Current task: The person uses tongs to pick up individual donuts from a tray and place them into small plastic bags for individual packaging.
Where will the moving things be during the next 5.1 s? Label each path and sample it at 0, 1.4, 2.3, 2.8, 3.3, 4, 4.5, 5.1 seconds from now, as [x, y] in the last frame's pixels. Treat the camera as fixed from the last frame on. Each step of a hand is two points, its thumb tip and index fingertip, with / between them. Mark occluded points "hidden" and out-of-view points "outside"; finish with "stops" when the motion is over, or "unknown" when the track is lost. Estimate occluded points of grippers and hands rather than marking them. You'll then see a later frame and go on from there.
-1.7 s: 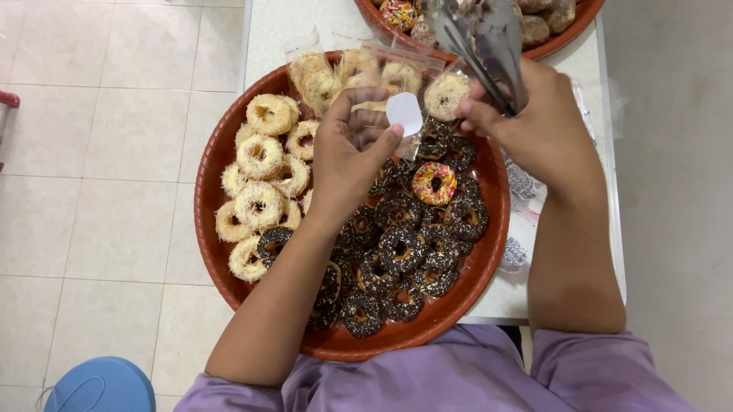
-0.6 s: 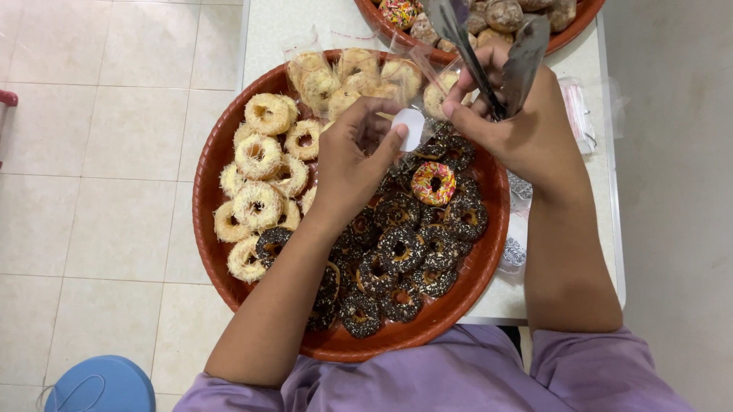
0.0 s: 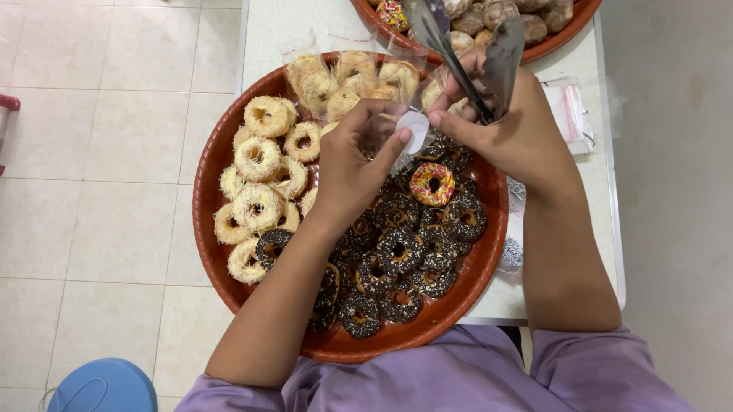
metal tongs: [476, 63] [547, 92] [506, 90] [476, 126] [469, 129] [464, 126] stops
small clear plastic bag: [412, 120] [410, 119] [413, 114] [424, 135] [434, 133] [436, 148] [432, 133] [435, 137]
white sticker label: [412, 132] [537, 162] [516, 176] stops
left hand: [409, 133]/[401, 114] [404, 131]/[382, 100] [405, 132]/[382, 97] [416, 149]/[406, 116] [410, 142]/[423, 116] [410, 141]/[410, 114] [394, 119]/[387, 111] [399, 128]/[402, 113]
right hand: [426, 115]/[443, 101] [551, 154]/[559, 138] [536, 100]/[531, 114] [501, 133]/[501, 145] [480, 138]/[491, 152] [476, 140]/[477, 135] [475, 145]/[482, 125] [476, 137]/[478, 119]

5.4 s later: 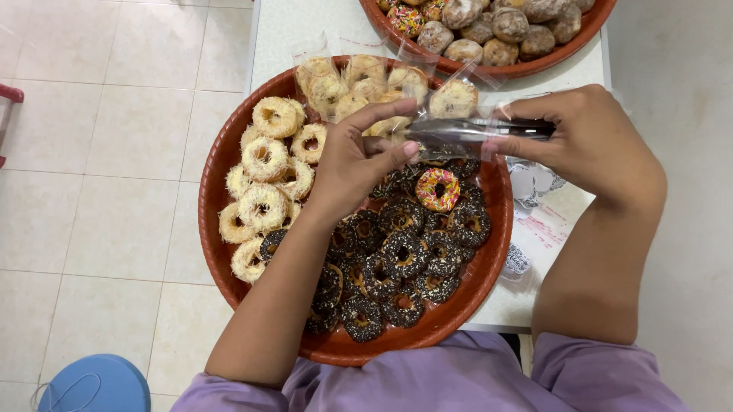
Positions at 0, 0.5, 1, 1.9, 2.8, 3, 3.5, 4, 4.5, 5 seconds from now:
metal tongs: [476, 130] [481, 139] [483, 110] [475, 132] [341, 139] [333, 117] [320, 118] [317, 116] [439, 141] [530, 160]
small clear plastic bag: [444, 140] [443, 137] [446, 119] [436, 131] [180, 50] [179, 53] [180, 52] [194, 52] [294, 59] [382, 116]
cheese-topped ring donut: [275, 117] [275, 117] [275, 117] [275, 117] [275, 117] [275, 117] [275, 117] [271, 116] [365, 140] [445, 153]
left hand: [417, 152]/[414, 107] [407, 139]/[415, 100] [408, 137]/[404, 85] [405, 127]/[406, 119] [153, 79]/[154, 71] [152, 78]/[153, 70] [163, 77]/[166, 70] [178, 75]/[183, 69] [263, 72]/[261, 64] [357, 118]/[362, 106]
right hand: [484, 149]/[489, 138] [490, 161]/[492, 131] [488, 131]/[500, 106] [481, 151]/[484, 123] [338, 164]/[355, 127] [320, 143]/[352, 113] [312, 140]/[338, 114] [313, 134]/[345, 119] [447, 163]/[442, 135] [542, 184]/[536, 139]

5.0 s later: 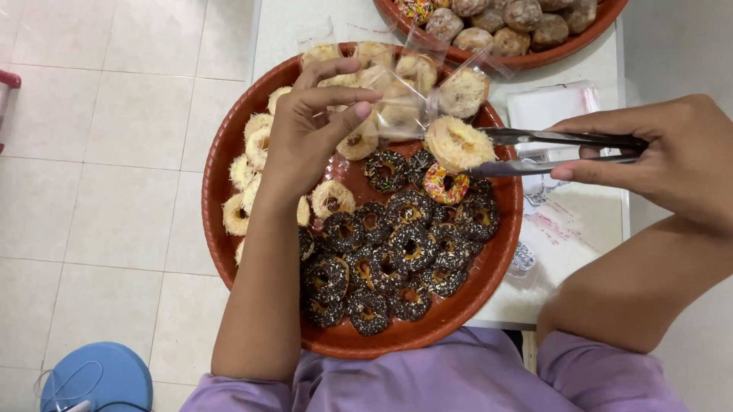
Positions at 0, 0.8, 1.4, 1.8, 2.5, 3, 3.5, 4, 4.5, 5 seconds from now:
metal tongs: [547, 152] [549, 154] [534, 152] [525, 151] [515, 150] [503, 150] [503, 150] [505, 146] stops
small clear plastic bag: [396, 105] [406, 121] [410, 126] [415, 134] [428, 144] [433, 145] [438, 143] stops
cheese-topped ring donut: [459, 144] [461, 145] [450, 142] [444, 144] [439, 143] [429, 143] [432, 143] [433, 136] stops
left hand: [371, 107]/[375, 94] [373, 117]/[379, 102] [377, 117]/[383, 102] [381, 123]/[392, 109] [395, 136]/[405, 119] [415, 154]/[421, 113] [429, 159]/[435, 116] [427, 154]/[427, 107] [428, 151]/[430, 112] [402, 115]/[394, 132]
right hand: [560, 177]/[554, 131] [559, 179]/[553, 135] [541, 174]/[547, 136] [534, 173]/[539, 131] [523, 172]/[536, 135] [513, 169]/[526, 138] [511, 169]/[519, 130] [515, 168]/[529, 134] [519, 168]/[533, 132] [518, 166]/[536, 129]

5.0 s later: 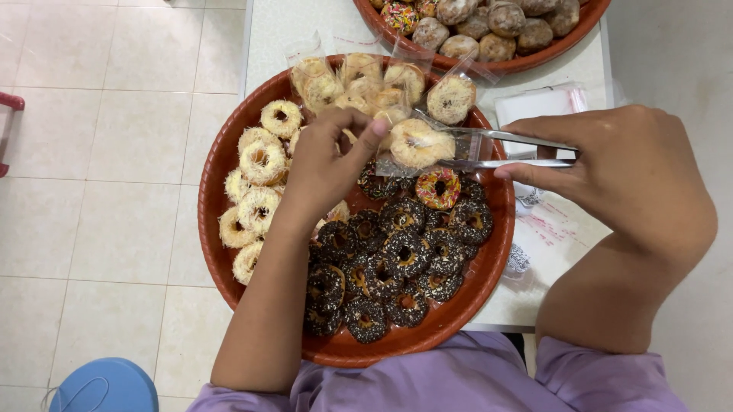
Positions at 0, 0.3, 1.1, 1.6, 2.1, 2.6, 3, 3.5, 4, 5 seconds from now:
metal tongs: [495, 150] [488, 151] [492, 154] [544, 147] [557, 63] [480, 59] [466, 66] [467, 65] [484, 59] [486, 81]
small clear plastic bag: [426, 147] [424, 151] [421, 152] [411, 147] [412, 129] [414, 130] [414, 135] [414, 135] [419, 133] [433, 163]
cheese-topped ring donut: [421, 143] [418, 148] [408, 149] [401, 144] [407, 137] [409, 139] [411, 143] [410, 143] [415, 141] [427, 164]
left hand: [386, 125]/[381, 141] [400, 137]/[392, 164] [399, 137]/[389, 162] [388, 133]/[364, 160] [401, 164]/[391, 148] [407, 164]/[399, 139] [413, 158]/[411, 140] [412, 153]/[405, 141] [413, 152]/[403, 132] [425, 170]/[430, 143]
right hand: [503, 170]/[520, 132] [496, 172]/[509, 133] [498, 180]/[512, 131] [548, 177]/[557, 126] [597, 89]/[575, 105] [436, 110]/[445, 106] [439, 114]/[445, 116] [443, 108]/[454, 116] [446, 99]/[453, 105] [460, 150]/[472, 138]

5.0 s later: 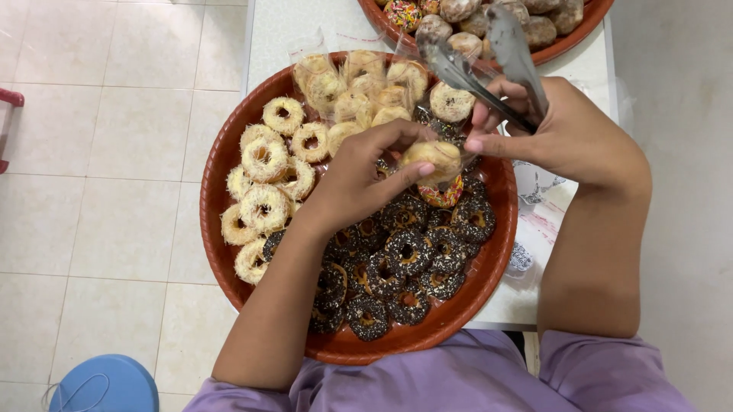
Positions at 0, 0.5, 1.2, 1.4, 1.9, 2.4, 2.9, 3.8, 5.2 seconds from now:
metal tongs: [493, 78] [488, 83] [458, 113] [458, 107] [487, 84] [468, 99] [488, 78] [503, 81] [488, 64]
small clear plastic bag: [438, 160] [437, 158] [441, 168] [441, 167] [440, 165] [438, 165] [438, 162] [432, 157] [422, 141]
cheese-topped ring donut: [432, 161] [430, 158] [433, 167] [433, 165] [432, 165] [431, 165] [430, 162] [426, 159] [421, 144]
left hand: [430, 167]/[435, 140] [431, 173]/[436, 140] [435, 180]/[439, 151] [432, 180]/[437, 147] [429, 177]/[437, 144] [432, 177]/[437, 144] [430, 173]/[436, 143] [423, 153]/[428, 133] [403, 132]/[391, 124]
right hand: [465, 147]/[477, 135] [480, 156]/[477, 132] [464, 159]/[469, 141] [464, 149]/[473, 137] [478, 153]/[480, 133] [490, 161]/[472, 135] [473, 130]/[480, 119] [469, 160]/[475, 124] [452, 123]/[454, 107]

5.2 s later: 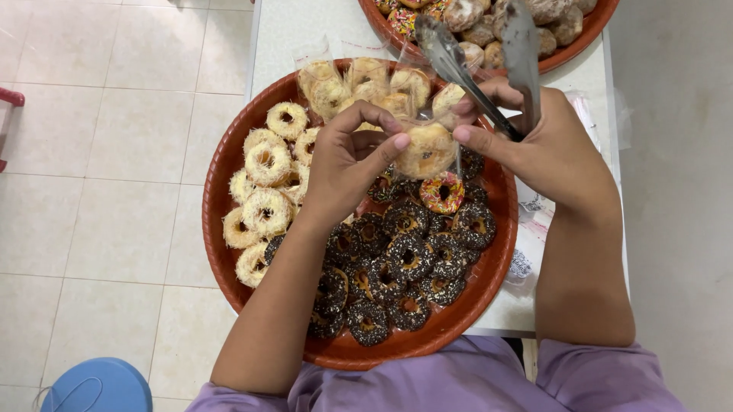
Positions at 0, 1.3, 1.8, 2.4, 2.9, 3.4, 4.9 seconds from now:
metal tongs: [493, 74] [493, 71] [486, 71] [552, 48] [560, 51] [554, 56] [468, 124]
small clear plastic bag: [426, 149] [429, 142] [427, 143] [281, 78] [346, 140] [392, 122] [341, 151]
cheese-topped ring donut: [425, 151] [428, 145] [426, 146] [280, 80] [347, 143] [392, 126] [341, 153]
left hand: [407, 139]/[396, 131] [396, 128]/[392, 132] [399, 130]/[398, 123] [251, 77]/[243, 80] [315, 133]/[316, 134] [366, 127]/[364, 130] [314, 151]/[313, 156]
right hand: [456, 131]/[457, 116] [461, 124]/[460, 127] [458, 123]/[453, 125] [505, 102]/[503, 103] [514, 101]/[509, 102] [513, 106]/[506, 106] [466, 164]/[484, 104]

